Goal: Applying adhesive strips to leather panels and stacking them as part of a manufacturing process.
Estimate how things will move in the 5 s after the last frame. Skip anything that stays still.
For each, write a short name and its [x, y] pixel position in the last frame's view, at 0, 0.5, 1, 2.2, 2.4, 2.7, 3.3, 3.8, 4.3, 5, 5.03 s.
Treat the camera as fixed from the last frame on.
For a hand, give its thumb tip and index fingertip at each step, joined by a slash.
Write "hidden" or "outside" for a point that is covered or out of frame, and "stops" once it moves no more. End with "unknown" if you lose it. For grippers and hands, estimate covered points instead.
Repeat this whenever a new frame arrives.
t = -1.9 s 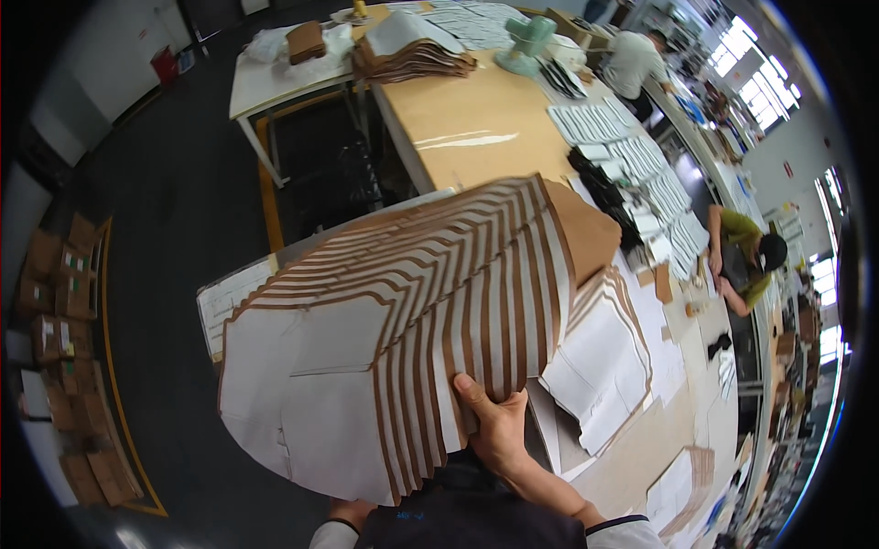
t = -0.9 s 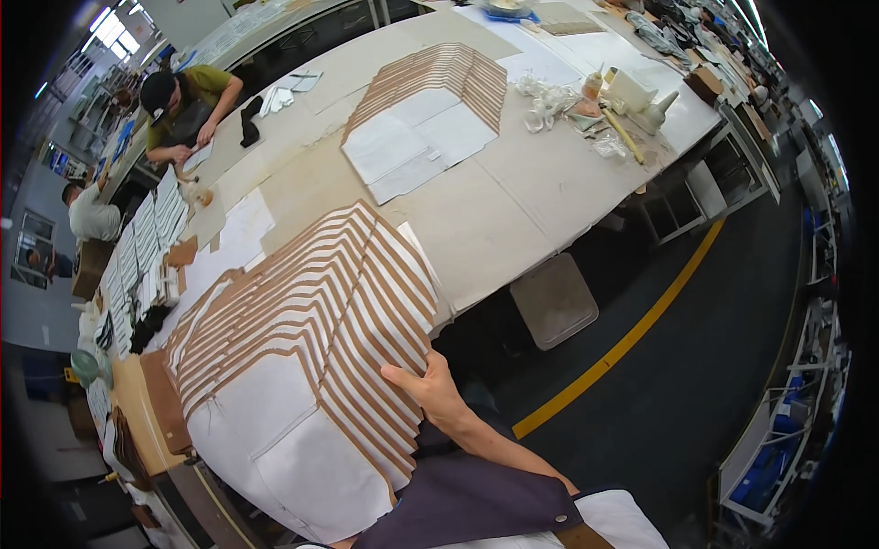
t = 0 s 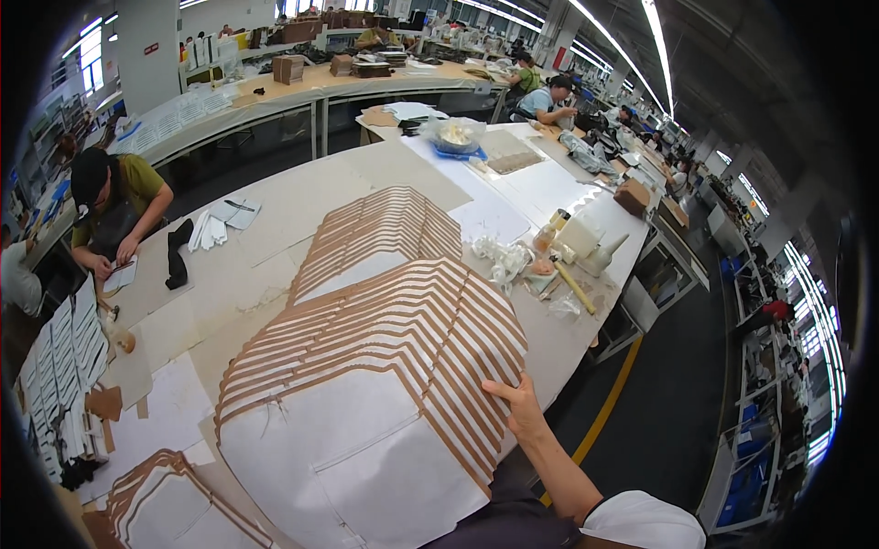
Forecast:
fanned stack of white-backed brown leather panels: [371, 377] [355, 289] [382, 258] stops
single white-backed brown leather panel: [343, 460] [359, 342] [382, 328] [382, 328] [382, 328] [382, 328] [383, 300] [364, 286] [469, 193] [469, 368] [470, 368]
left hand: [183, 450]/[193, 427] [260, 369]/[271, 350] [297, 410]/[299, 388] [445, 435]/[444, 432] [424, 421]/[422, 419] [416, 428]/[412, 426] [420, 483]/[421, 479] [371, 329]/[361, 319] [376, 312]/[346, 296] [382, 369]/[377, 366] [383, 370]/[378, 366]
right hand: [487, 384]/[491, 362] [445, 250]/[442, 236] [463, 284]/[454, 277] [468, 326]/[462, 326] [433, 327]/[424, 330] [418, 343]/[403, 338] [395, 332]/[390, 330] [386, 283]/[385, 281] [461, 164]/[462, 164] [485, 416]/[482, 411] [486, 416]/[483, 411]

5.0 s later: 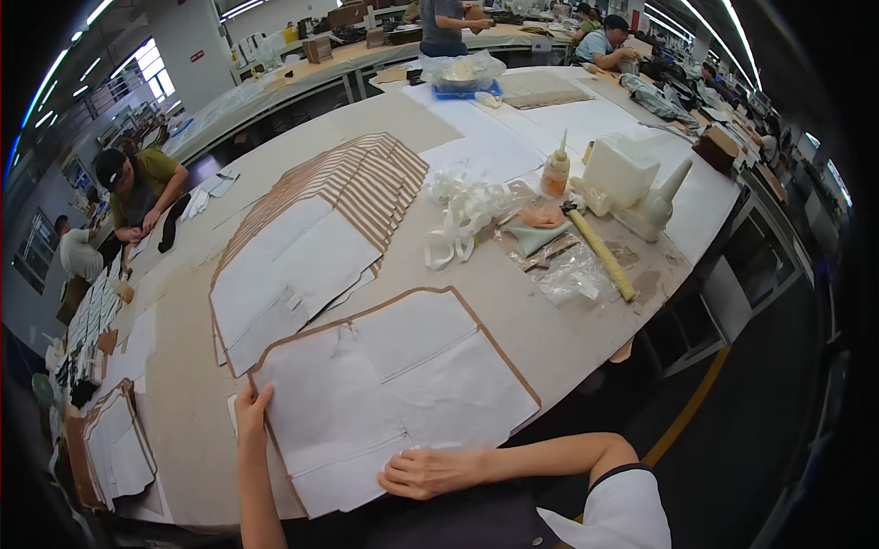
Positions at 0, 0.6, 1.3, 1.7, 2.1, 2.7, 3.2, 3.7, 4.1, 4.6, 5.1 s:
tangled bundle of white adhesive strips: [464, 213] [464, 213] [459, 208] [455, 172] [446, 196] [437, 205] [431, 180] [460, 175] [476, 183] [458, 211] [532, 192]
single white adhesive strip: hidden hidden [440, 252] [405, 225] [319, 285] [436, 234] [394, 197] [366, 185] [364, 182] [418, 257] [387, 250]
left hand: [273, 386]/[273, 381] [246, 370]/[236, 359] [442, 239]/[438, 232] [372, 245]/[375, 242] [280, 271]/[286, 277] [438, 239]/[436, 226] [390, 197]/[389, 194] [344, 178]/[362, 180] [334, 172]/[353, 174] [413, 231]/[427, 233] [351, 267]/[349, 267]
right hand: [402, 484]/[396, 476] [561, 463]/[544, 465] [466, 190]/[472, 168] [467, 175]/[469, 151] [467, 203]/[459, 168] [464, 231]/[459, 181] [451, 157]/[464, 151] [496, 152]/[497, 145] [521, 156]/[522, 150] [489, 181]/[482, 180] [556, 176]/[555, 170]

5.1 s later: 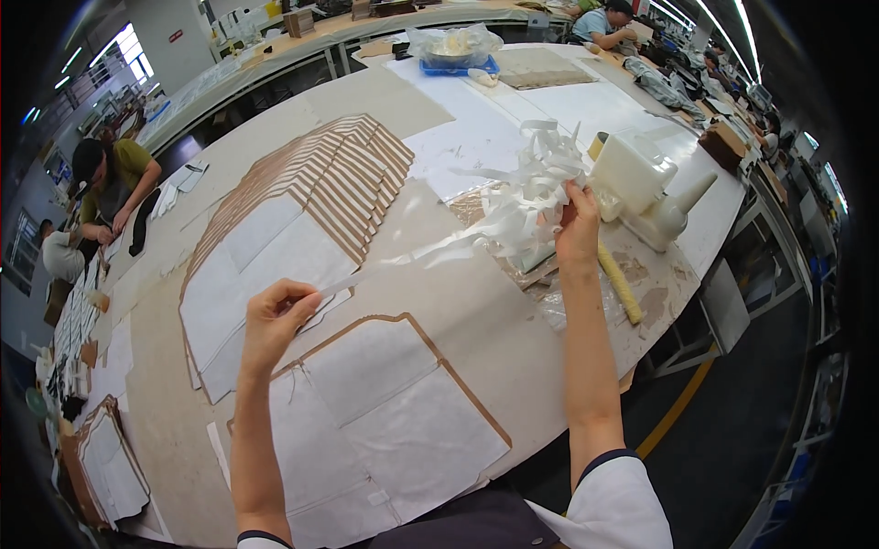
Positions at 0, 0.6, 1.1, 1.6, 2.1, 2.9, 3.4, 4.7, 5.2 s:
tangled bundle of white adhesive strips: [533, 195] [489, 193] [440, 209] stops
single white adhesive strip: [360, 274] [196, 335] [268, 374] [319, 405] [352, 396] [310, 451] [313, 383] [312, 368] [310, 367]
left hand: [318, 298]/[317, 297] [185, 339]/[192, 338] [239, 386]/[254, 382] [264, 444]/[270, 449] [275, 438]/[289, 437] [295, 465]/[291, 451] [288, 390]/[287, 398] [292, 376]/[285, 384] [292, 377]/[285, 385]
right hand: [566, 182]/[563, 173] [514, 159]/[517, 160] [284, 389]/[253, 355] [398, 342]/[380, 328] [473, 299]/[474, 296] [314, 457]/[309, 437] [332, 364]/[340, 371] [329, 356]/[341, 351] [326, 354]/[340, 351]

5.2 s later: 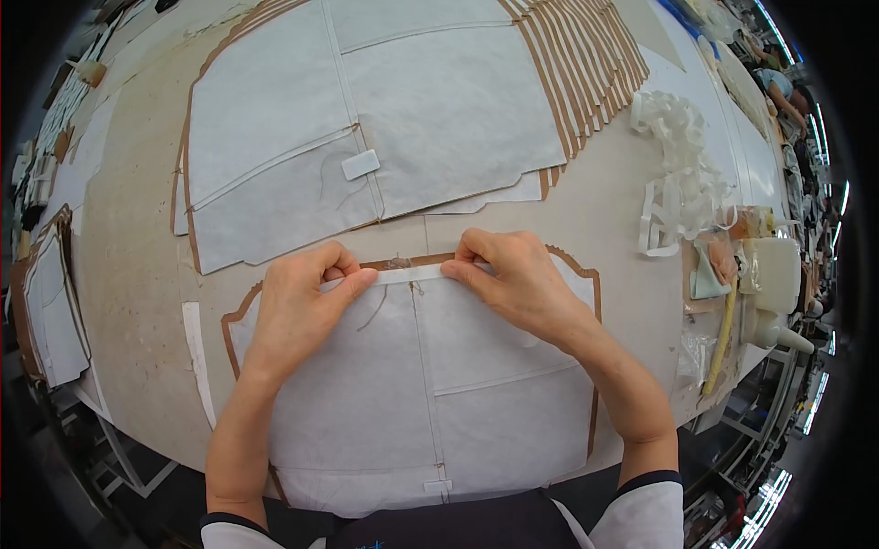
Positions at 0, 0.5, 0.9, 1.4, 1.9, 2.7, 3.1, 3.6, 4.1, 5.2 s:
single white adhesive strip: [409, 273] [427, 271] [422, 272] [423, 273] [428, 272] [457, 267] [459, 267] [458, 266] [443, 264] [411, 273]
left hand: [368, 276]/[348, 282] [395, 301]/[410, 277] [386, 311]/[406, 283] [401, 327]/[420, 284] [504, 313]/[525, 269] [525, 310]/[553, 272] [526, 312]/[556, 274] [532, 318]/[570, 285] [536, 320]/[570, 289] [347, 292]/[333, 289]
right hand: [450, 264]/[472, 268] [446, 266]/[466, 264] [550, 272]/[545, 284] [542, 260]/[552, 269] [538, 257]/[546, 269] [571, 270]/[577, 280] [578, 272]/[582, 279] [617, 282]/[619, 289] [581, 310]/[584, 286] [416, 331]/[405, 297]

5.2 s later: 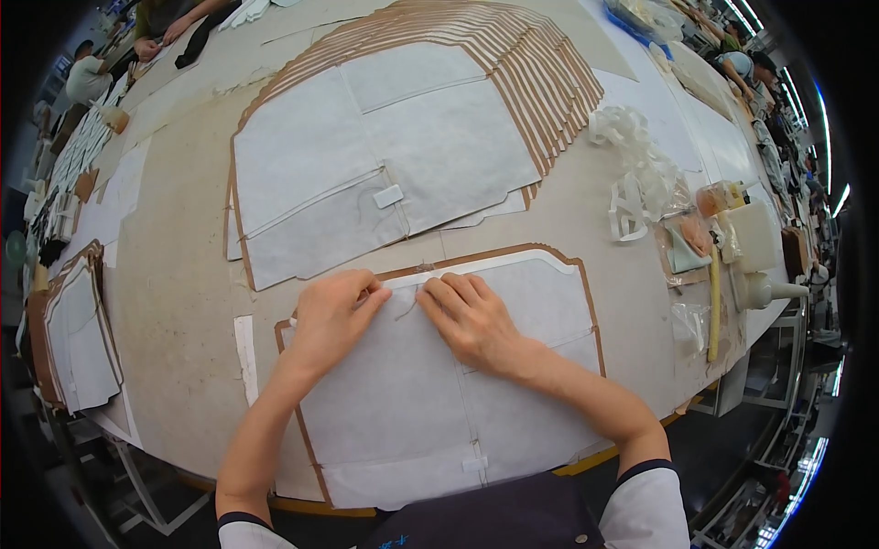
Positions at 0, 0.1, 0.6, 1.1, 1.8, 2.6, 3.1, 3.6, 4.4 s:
single white adhesive strip: [433, 274] [432, 273] [423, 279] [422, 281] [423, 278] [412, 279] stops
left hand: [384, 293]/[372, 293] [412, 292]/[404, 298] [328, 300]/[323, 308] [321, 304]/[318, 314] [324, 302]/[319, 313] [312, 315]/[306, 321] stops
right hand: [440, 323]/[430, 294] [439, 321]/[428, 293] [459, 307]/[445, 282] [449, 316]/[438, 285] [420, 326]/[400, 289] [398, 327]/[376, 291] [393, 328]/[366, 289] [372, 332]/[347, 296] [361, 330]/[334, 298]

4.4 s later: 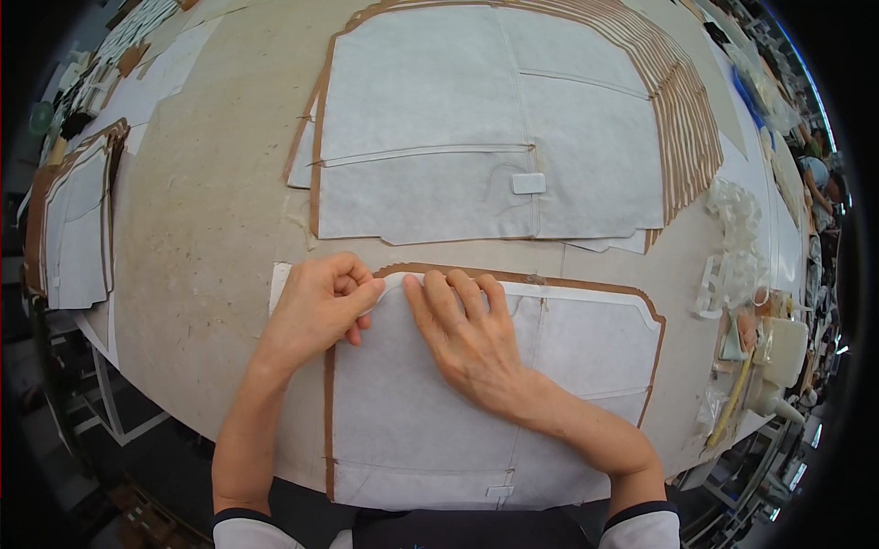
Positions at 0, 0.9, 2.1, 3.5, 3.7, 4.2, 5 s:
single white adhesive strip: [522, 290] [506, 287] [505, 286] [496, 286] [491, 292] [508, 292] [513, 291]
left hand: [381, 281]/[369, 296] [354, 303]/[349, 312] [316, 377]/[318, 358] [312, 365]/[320, 329] [298, 367]/[312, 329] [354, 322]/[356, 309] [312, 314]/[305, 293]
right hand: [434, 323]/[418, 279] [420, 331]/[399, 289] [385, 318]/[366, 294] [372, 308]/[362, 303] [395, 308]/[383, 299] [371, 331]/[378, 314] [397, 306]/[399, 303]

